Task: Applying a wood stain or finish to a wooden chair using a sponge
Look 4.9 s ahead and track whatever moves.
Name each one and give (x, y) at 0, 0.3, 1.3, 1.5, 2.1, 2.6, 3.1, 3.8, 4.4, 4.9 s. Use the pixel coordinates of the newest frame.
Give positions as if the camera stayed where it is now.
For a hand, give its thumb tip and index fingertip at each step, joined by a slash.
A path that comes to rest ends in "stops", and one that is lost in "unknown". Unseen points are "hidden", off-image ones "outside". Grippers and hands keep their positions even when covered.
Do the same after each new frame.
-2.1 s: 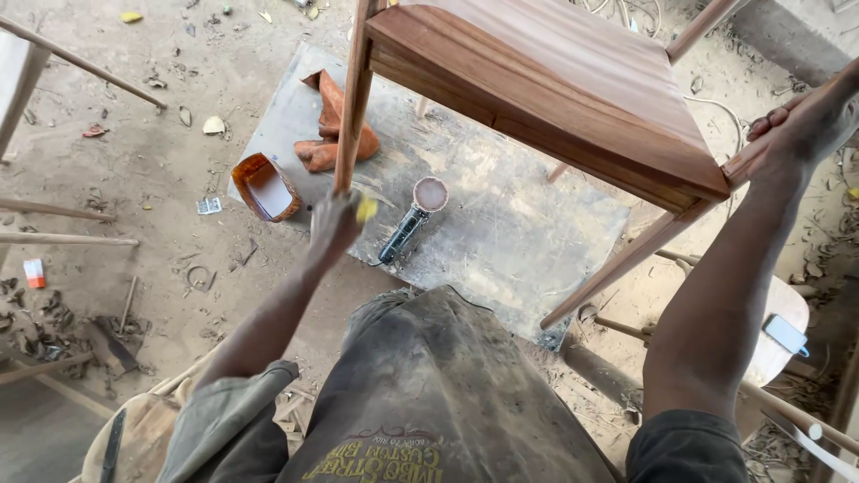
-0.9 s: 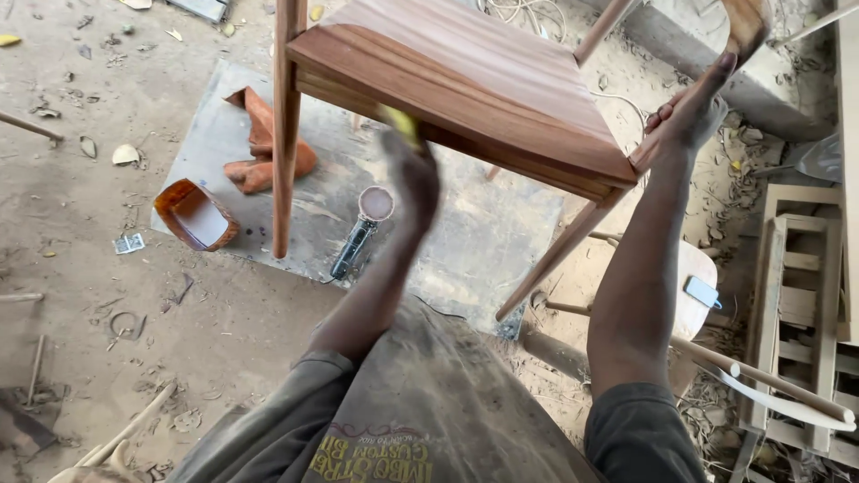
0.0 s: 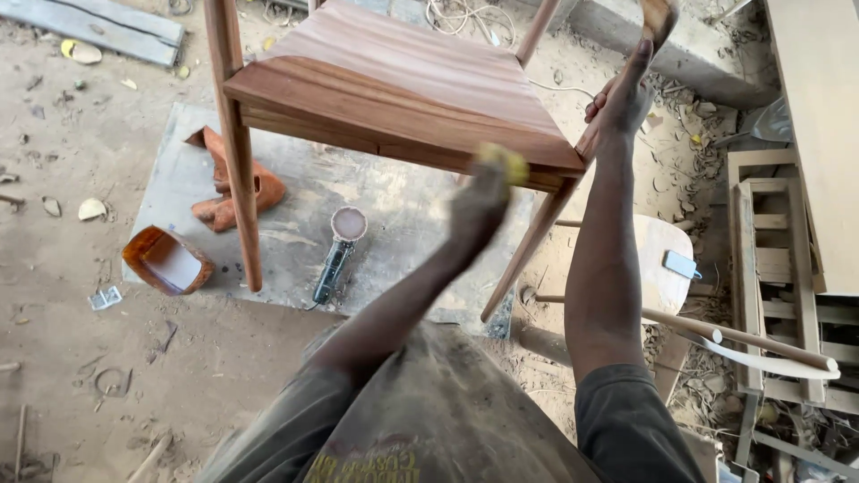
brown wooden armchair: (409, 87) (410, 109) (490, 171) (496, 172) (479, 164) (478, 160) (489, 163) (435, 163) (428, 167) (419, 166)
yellow sponge: (502, 164) (498, 183) (495, 207) (402, 176) (439, 190) (579, 247) (554, 295) (614, 270) (593, 256) (552, 265)
left hand: (495, 182)/(489, 152) (498, 209)/(497, 179) (500, 221)/(493, 199) (408, 187)/(392, 173) (437, 197)/(433, 193) (582, 270)/(572, 239) (547, 319)/(556, 288) (610, 294)/(616, 259) (581, 261)/(610, 248) (564, 276)/(545, 277)
right hand: (650, 52)/(605, 94) (654, 78)/(609, 110) (707, 256)/(656, 259) (694, 281)/(647, 276) (639, 268)/(609, 267) (625, 260)/(611, 255) (659, 254)/(644, 230) (595, 266)/(596, 251) (593, 277)/(588, 276) (587, 281)/(583, 281)

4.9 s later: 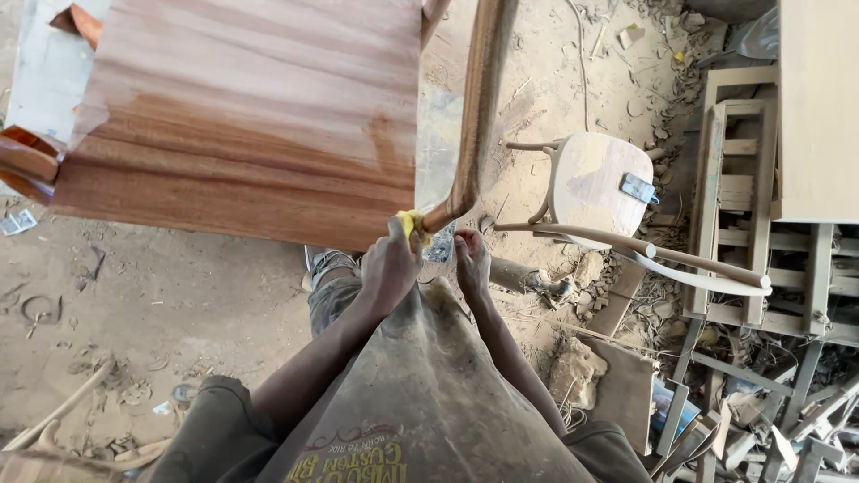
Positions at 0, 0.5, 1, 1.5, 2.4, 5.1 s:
brown wooden armchair: (252, 101) (238, 90) (190, 35) (319, 63) (307, 35) hidden
yellow sponge: (408, 224) (414, 235) (432, 223) (529, 183) (437, 185) hidden
left hand: (418, 237)/(403, 237) (422, 244)/(409, 233) (414, 200)/(432, 228) (452, 211)/(455, 227) (389, 145)/(401, 157) unknown
right hand: (456, 237)/(455, 235) (462, 240)/(458, 241) (425, 245)/(432, 232) (516, 198)/(560, 166) (433, 195)/(429, 187) (670, 173)/(674, 145)

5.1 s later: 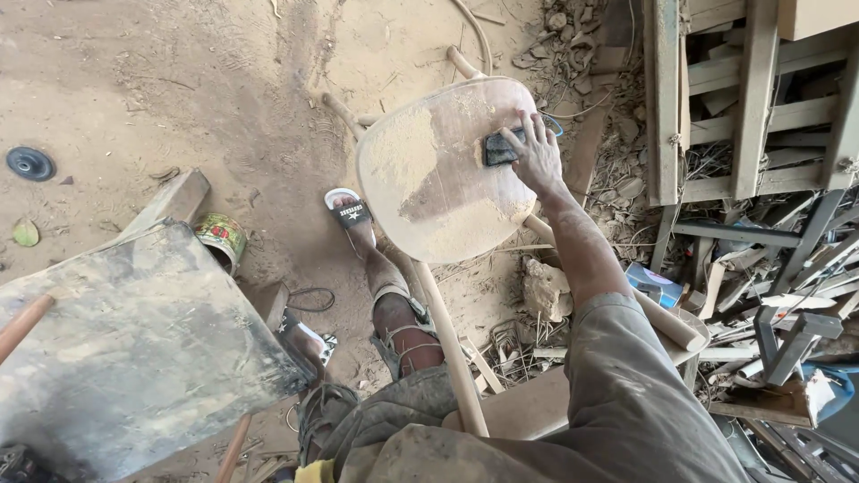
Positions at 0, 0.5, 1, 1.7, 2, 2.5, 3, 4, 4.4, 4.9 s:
right hand: (516, 166)/(504, 130) (526, 177)/(529, 132) (451, 265)/(457, 247) outside outside unknown

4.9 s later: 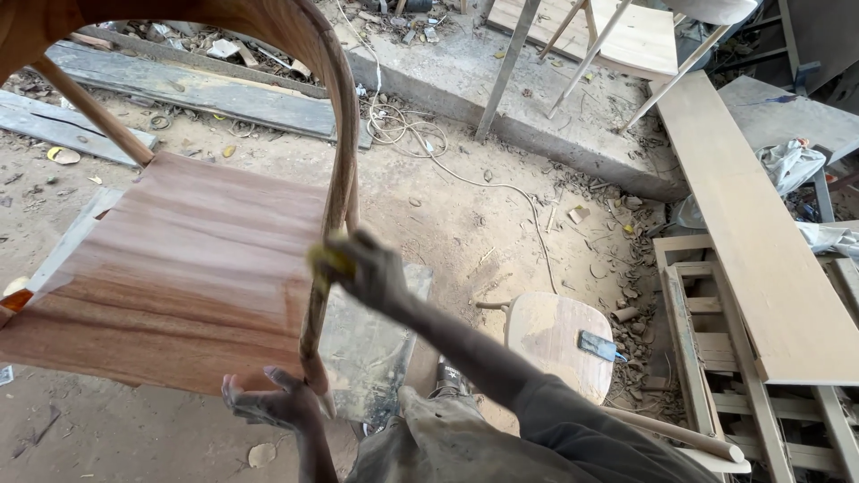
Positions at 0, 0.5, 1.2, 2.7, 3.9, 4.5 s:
brown wooden armchair: (188, 268) (197, 268) (192, 271) (277, 277) (232, 248) (252, 249)
yellow sponge: (330, 260) (346, 275) (381, 179) (341, 155) (351, 296) (363, 342)
left hand: (268, 373)/(238, 379) (271, 363)/(241, 367) (269, 367)/(235, 373) (296, 355)/(266, 366) (293, 341)/(263, 345) (308, 347)/(278, 346)
right hand: (325, 264)/(329, 244) (333, 285)/(336, 262) (375, 182)/(377, 163) (339, 159)/(349, 137) (342, 313)/(347, 290) (359, 356)/(355, 342)

